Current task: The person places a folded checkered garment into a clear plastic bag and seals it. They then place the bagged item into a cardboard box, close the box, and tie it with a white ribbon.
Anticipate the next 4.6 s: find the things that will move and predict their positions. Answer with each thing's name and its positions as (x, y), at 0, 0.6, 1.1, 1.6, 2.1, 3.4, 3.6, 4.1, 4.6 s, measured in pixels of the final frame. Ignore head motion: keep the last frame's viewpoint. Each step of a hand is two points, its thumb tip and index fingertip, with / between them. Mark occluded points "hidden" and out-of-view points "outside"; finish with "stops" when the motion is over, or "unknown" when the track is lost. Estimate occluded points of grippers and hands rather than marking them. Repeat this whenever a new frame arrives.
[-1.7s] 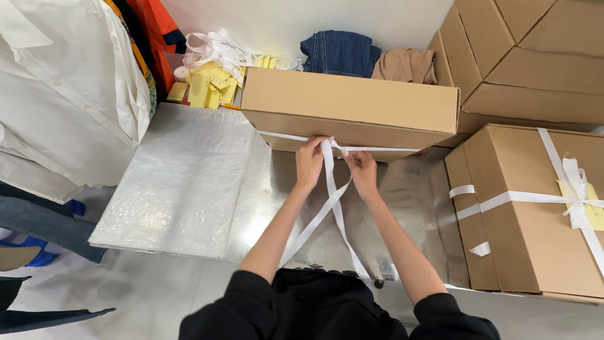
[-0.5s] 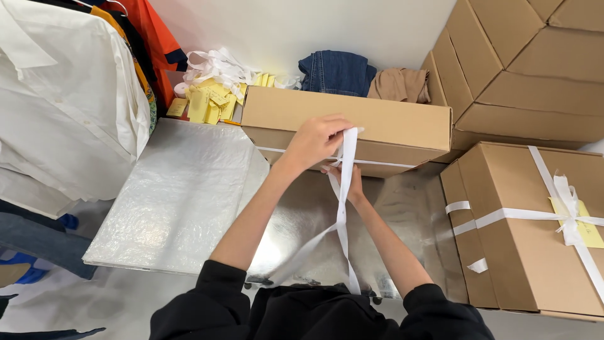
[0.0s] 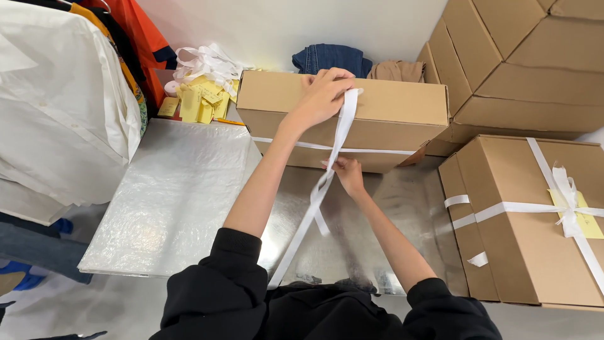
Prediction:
left hand: (346, 97)/(356, 94) (338, 89)/(342, 84) (344, 89)/(340, 91) (350, 87)/(356, 85) (349, 94)/(351, 78) (353, 127)/(348, 75) (352, 128)/(347, 75) stops
right hand: (326, 162)/(325, 161) (330, 162)/(330, 162) (338, 160)/(336, 160) (337, 163)/(337, 162) (337, 166)/(333, 169) (333, 177)/(338, 180) (328, 170)/(335, 172) (330, 168)/(328, 171) (343, 174)/(333, 175)

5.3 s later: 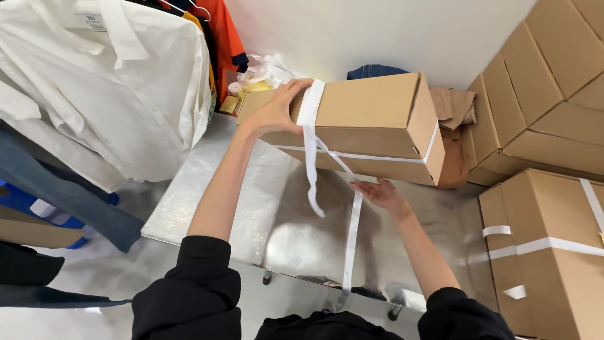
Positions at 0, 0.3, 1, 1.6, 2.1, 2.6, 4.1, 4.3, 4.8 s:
brown cardboard box: (342, 127) (333, 142) (311, 180) (321, 217) (362, 216) (366, 216) (375, 208) stops
white ribbon: (323, 151) (300, 160) (269, 164) (316, 208) (366, 202) (376, 219) (379, 213) (379, 213) (377, 207)
left hand: (309, 142)/(315, 85) (274, 155)/(285, 95) (261, 195)/(273, 135) (294, 233)/(321, 197) (351, 259)/(371, 240) (363, 270)/(367, 252) (385, 202)/(387, 198) (384, 201)/(385, 198) (382, 198)/(383, 194)
right hand: (378, 177)/(356, 181) (397, 159)/(370, 162) (388, 116)/(362, 133) (349, 150)/(335, 148) (367, 201)/(364, 191) (374, 229)/(370, 221) (385, 230)/(394, 216) (388, 233)/(394, 220) (384, 197)/(387, 197)

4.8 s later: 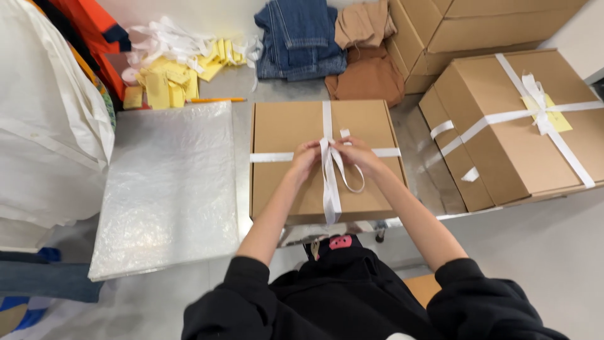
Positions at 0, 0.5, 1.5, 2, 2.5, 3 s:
left hand: (330, 145)/(329, 140) (331, 143)/(330, 138) (325, 142)/(329, 136) (328, 138)/(333, 135) (330, 135)/(332, 134) (332, 131)/(328, 134)
right hand: (331, 144)/(334, 142) (329, 142)/(331, 145) (332, 155)/(330, 158) (337, 163)/(336, 160) (336, 117)/(329, 144) (347, 125)/(346, 122)

